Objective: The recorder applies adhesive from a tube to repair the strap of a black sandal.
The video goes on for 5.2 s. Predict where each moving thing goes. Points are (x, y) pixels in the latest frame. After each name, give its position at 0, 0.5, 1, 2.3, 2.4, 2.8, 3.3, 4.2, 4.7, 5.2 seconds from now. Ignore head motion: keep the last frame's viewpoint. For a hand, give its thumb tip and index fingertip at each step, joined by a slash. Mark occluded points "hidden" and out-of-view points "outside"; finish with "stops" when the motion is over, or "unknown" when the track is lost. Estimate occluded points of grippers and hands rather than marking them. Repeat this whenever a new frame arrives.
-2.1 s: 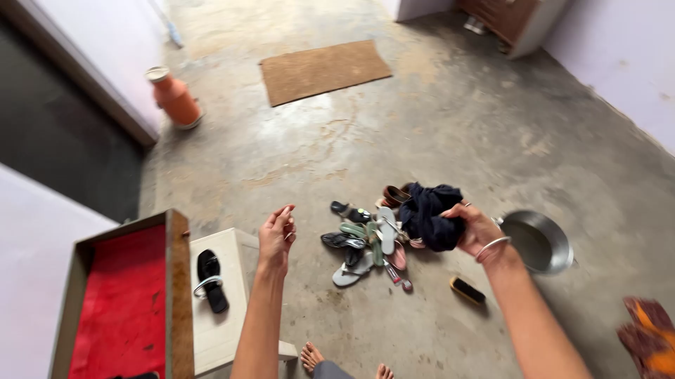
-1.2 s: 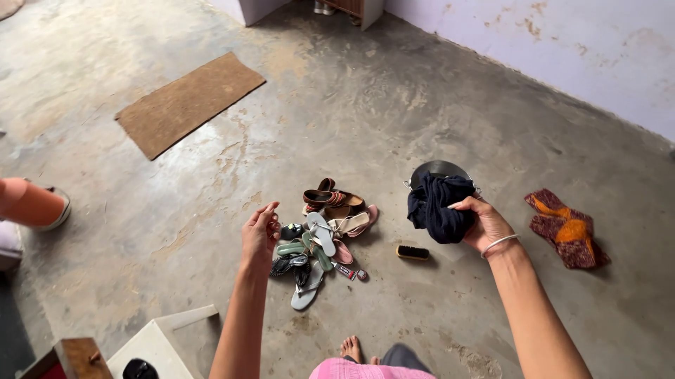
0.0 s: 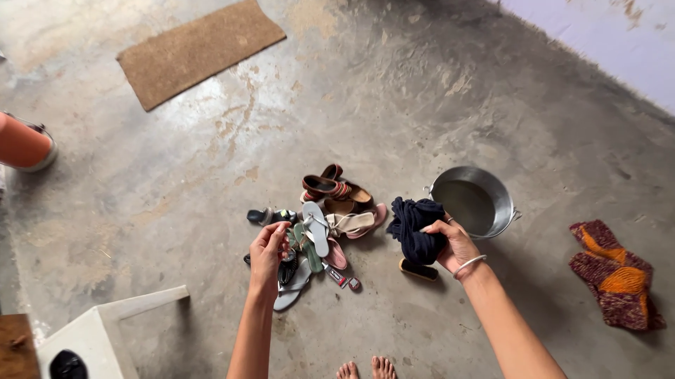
dark navy cloth: (418, 228) (398, 238) (386, 239) (381, 259) stops
adhesive tube: (335, 275) (335, 275) (335, 275) (335, 275) (335, 275) (335, 275) (329, 273) (322, 273) (291, 265) (237, 322)
small square black-backed sandal ornament: hidden hidden hidden hidden hidden (343, 258) (345, 251) (354, 249) (349, 236) (325, 253)
small white tube cap: hidden (320, 259) (320, 259) (320, 259) (320, 259) (320, 259) (317, 262) (313, 262) (281, 244) (228, 275)
left hand: (281, 227)/(288, 224) (300, 235)/(301, 233) (310, 241)/(309, 239) (342, 277)/(340, 272) (344, 274)/(340, 271) (340, 256)/(340, 256) (330, 270)/(320, 274) (322, 269)/(313, 270) (285, 256)/(291, 256) (244, 295)/(247, 273)
right hand: (429, 230)/(426, 209) (397, 236)/(398, 221) (383, 240)/(394, 225) (353, 263)/(356, 255) (350, 261)/(353, 264) (344, 254)/(344, 255) (351, 245)/(345, 248) (354, 249)/(354, 248) (354, 236)/(348, 232) (333, 254)/(327, 253)

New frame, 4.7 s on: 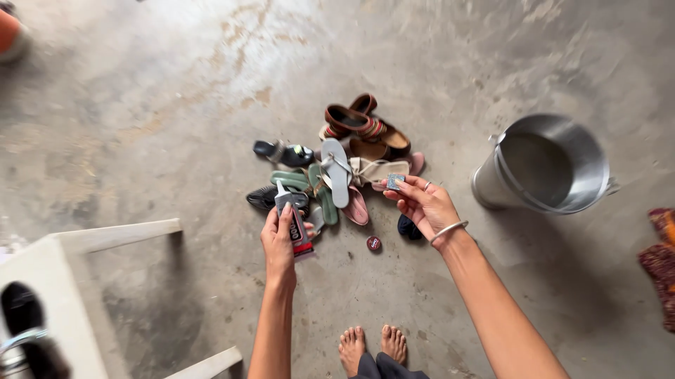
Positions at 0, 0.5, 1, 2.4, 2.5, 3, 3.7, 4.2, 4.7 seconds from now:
adhesive tube: (294, 224) (148, 358) hidden hidden hidden hidden hidden hidden hidden
small square black-backed sandal ornament: (395, 182) (391, 222) outside hidden hidden hidden hidden hidden hidden
small white tube cap: (280, 186) (128, 242) hidden hidden hidden hidden hidden outside outside
left hand: (286, 206)/(295, 207) (150, 314)/(161, 254) unknown
right hand: (403, 183)/(394, 176) (419, 230)/(395, 221) outside outside unknown

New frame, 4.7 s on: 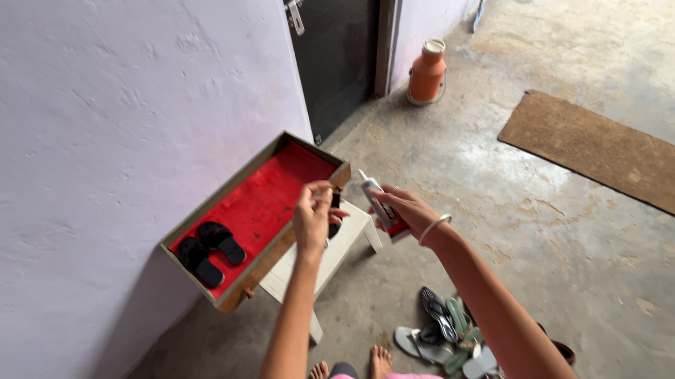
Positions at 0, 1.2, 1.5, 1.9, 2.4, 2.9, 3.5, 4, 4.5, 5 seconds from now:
adhesive tube: (385, 211) (379, 217) (389, 202) (403, 200) (425, 206) (428, 202) (413, 201) (407, 207) (402, 207) (397, 206)
small square black-backed sandal ornament: (335, 199) hidden hidden hidden hidden (373, 200) (356, 202) (352, 208) hidden hidden
small white tube cap: (363, 175) (341, 204) hidden hidden hidden hidden hidden hidden hidden (349, 211)
left hand: (327, 189)/(330, 186) (348, 199)/(347, 201) (351, 195)/(349, 196) (367, 191)/(363, 194) (383, 199)/(385, 196) (388, 195)/(386, 202) (375, 198)/(369, 201) (370, 203)/(365, 207) (358, 203)/(363, 216) (343, 198)/(346, 230)
right hand: (380, 190)/(371, 191) (378, 207)/(370, 213) (402, 192)/(383, 192) (424, 188)/(402, 188) (438, 201)/(422, 198) (434, 200)/(422, 191) (419, 196)/(407, 189) (409, 202)/(399, 199) (400, 202)/(387, 198) (394, 201)/(380, 196)

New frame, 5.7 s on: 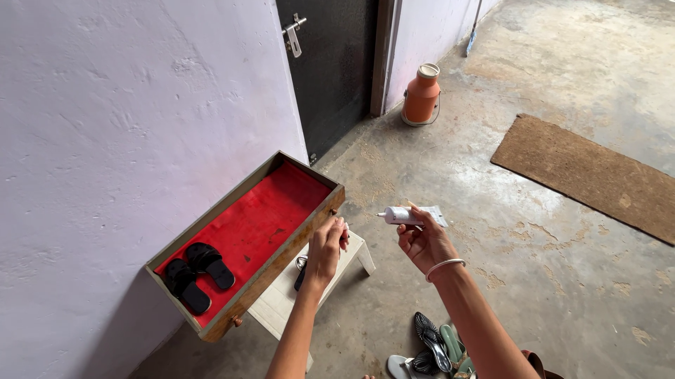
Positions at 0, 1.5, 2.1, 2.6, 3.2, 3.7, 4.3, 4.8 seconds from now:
adhesive tube: (413, 216) (390, 238) (394, 229) (396, 214) (405, 211) (417, 217) (420, 212) (420, 205)
small square black-backed sandal ornament: hidden hidden hidden hidden hidden (362, 240) (376, 236) (373, 234)
left hand: (340, 217)/(346, 239) (351, 245)/(347, 241) (347, 238)/(343, 234) (322, 223)/(321, 221) (324, 226)/(329, 219) (369, 249)/(363, 224) (387, 247)/(377, 219) (388, 249)/(374, 219)
right hand: (417, 208)/(404, 209) (391, 232)/(387, 232) (395, 223)/(390, 222) (398, 206)/(385, 208) (406, 203)/(392, 202) (404, 218)/(390, 208) (410, 208)/(396, 201) (406, 203)/(394, 196)

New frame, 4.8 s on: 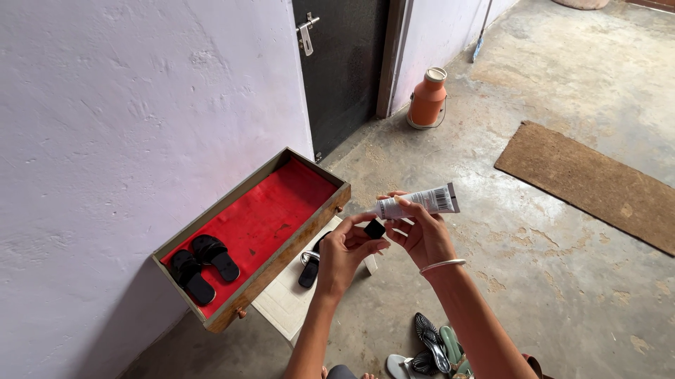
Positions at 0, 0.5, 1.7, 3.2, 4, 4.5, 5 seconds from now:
adhesive tube: (418, 203) (402, 187) (368, 181) (369, 182) (378, 179) (378, 179) (362, 182)
small square black-backed sandal ornament: (374, 228) (346, 205) (324, 195) (318, 193) stops
left hand: (387, 242)/(375, 215) (360, 214)/(344, 193) (334, 204)/(325, 185) (328, 202)/(318, 182) stops
right hand: (405, 201)/(394, 195) (372, 195)/(368, 187) (338, 184)/(339, 181) (339, 184)/(341, 179) (348, 179)/(351, 175) (349, 179)/(350, 175) (332, 185)/(333, 180)

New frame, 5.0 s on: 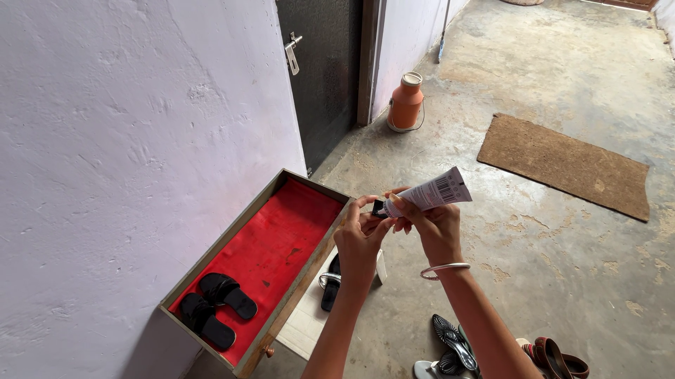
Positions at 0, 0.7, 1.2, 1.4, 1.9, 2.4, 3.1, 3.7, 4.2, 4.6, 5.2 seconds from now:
right hand: (399, 202)/(393, 197) (396, 202)/(392, 197) (399, 200)/(395, 194) (403, 197)/(399, 191) (407, 194)/(402, 189) (408, 195)/(403, 191) (405, 198)/(402, 192) (410, 199)/(405, 193) (410, 199)/(407, 194) (407, 200)/(404, 196) (403, 200)/(400, 195)

